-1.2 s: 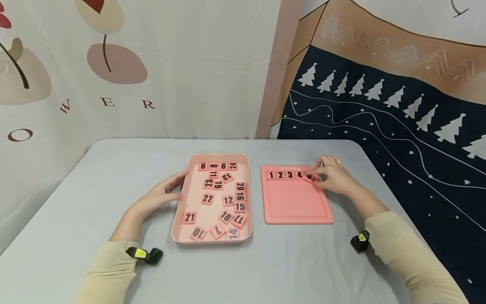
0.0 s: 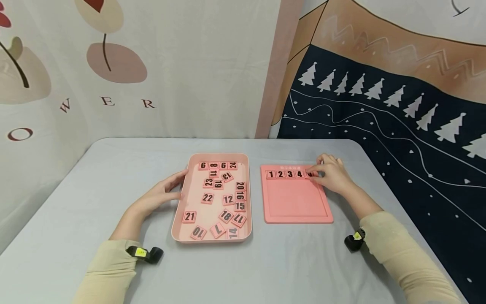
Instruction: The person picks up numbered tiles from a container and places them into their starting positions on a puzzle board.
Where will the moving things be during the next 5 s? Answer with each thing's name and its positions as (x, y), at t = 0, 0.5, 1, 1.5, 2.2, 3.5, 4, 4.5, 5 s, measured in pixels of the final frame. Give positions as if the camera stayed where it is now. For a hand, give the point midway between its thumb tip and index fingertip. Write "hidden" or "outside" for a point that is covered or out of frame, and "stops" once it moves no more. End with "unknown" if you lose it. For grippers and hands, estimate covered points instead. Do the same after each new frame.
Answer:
pink number 6 tile: (223, 165) (223, 165) (223, 165) (223, 165) (223, 165) (224, 168) (227, 162) (242, 165) (265, 175)
right hand: (303, 176) (303, 177) (296, 174) (264, 170) (224, 163) (220, 168) (223, 164) (238, 167) (260, 176)

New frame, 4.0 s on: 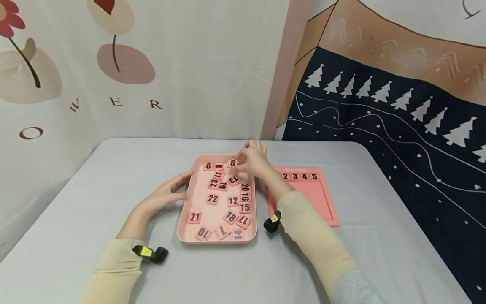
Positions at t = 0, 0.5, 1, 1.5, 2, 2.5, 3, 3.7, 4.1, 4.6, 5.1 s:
pink number 6 tile: (232, 163) (248, 166) (270, 177) (279, 183) stops
right hand: (228, 165) (243, 168) (265, 178) (275, 185) (272, 185) (271, 184) (262, 180) (233, 202) (218, 219) (215, 227) (213, 232)

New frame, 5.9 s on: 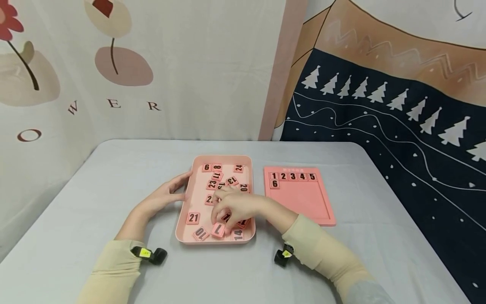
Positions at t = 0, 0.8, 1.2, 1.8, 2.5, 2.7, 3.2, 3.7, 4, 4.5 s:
pink number 7 tile: (218, 229) (266, 185) (285, 180) (285, 184) stops
right hand: (212, 230) (261, 188) (278, 185) (280, 191) (280, 187) (273, 179) (235, 168) (217, 165) stops

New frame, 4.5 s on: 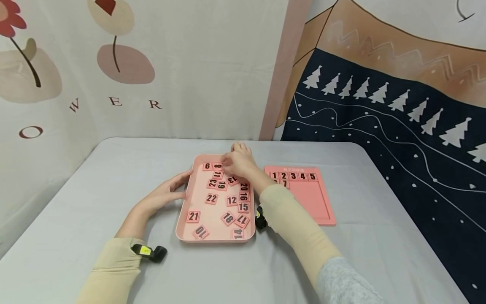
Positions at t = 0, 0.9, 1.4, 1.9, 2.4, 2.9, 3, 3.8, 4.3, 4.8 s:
pink number 8 tile: (218, 166) (218, 166) (221, 162) (245, 162) (279, 171) (297, 180) (297, 181) (294, 183) hidden hidden
right hand: (215, 166) (214, 169) (218, 165) (241, 165) (274, 175) (292, 186) (293, 187) (290, 190) (282, 175) (249, 165)

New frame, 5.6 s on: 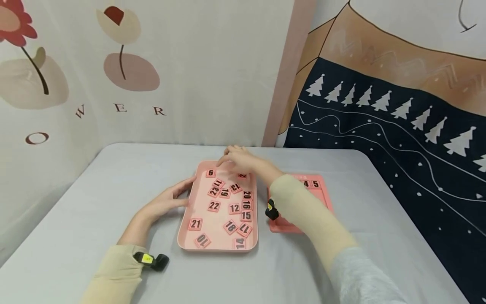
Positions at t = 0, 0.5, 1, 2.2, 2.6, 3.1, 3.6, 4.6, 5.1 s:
pink number 9 tile: (210, 173) (210, 173) (210, 173) (226, 169) (253, 171) (280, 180) (296, 186) (310, 191) (309, 191)
right hand: (215, 168) (210, 167) (203, 171) (223, 171) (249, 174) (275, 184) (291, 190) (306, 196) (304, 195)

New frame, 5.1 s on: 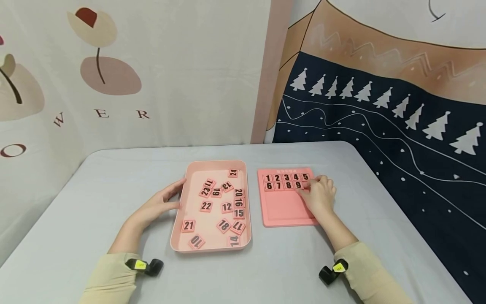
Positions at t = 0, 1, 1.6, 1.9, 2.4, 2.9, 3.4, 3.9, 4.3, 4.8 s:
pink number 10 tile: (197, 241) (197, 241) (197, 241) (198, 242) (219, 217) (259, 192) (294, 184) (310, 185) stops
right hand: (294, 189) (212, 218) (194, 241) (194, 242) (215, 219) (257, 197) (290, 190) (307, 190) stops

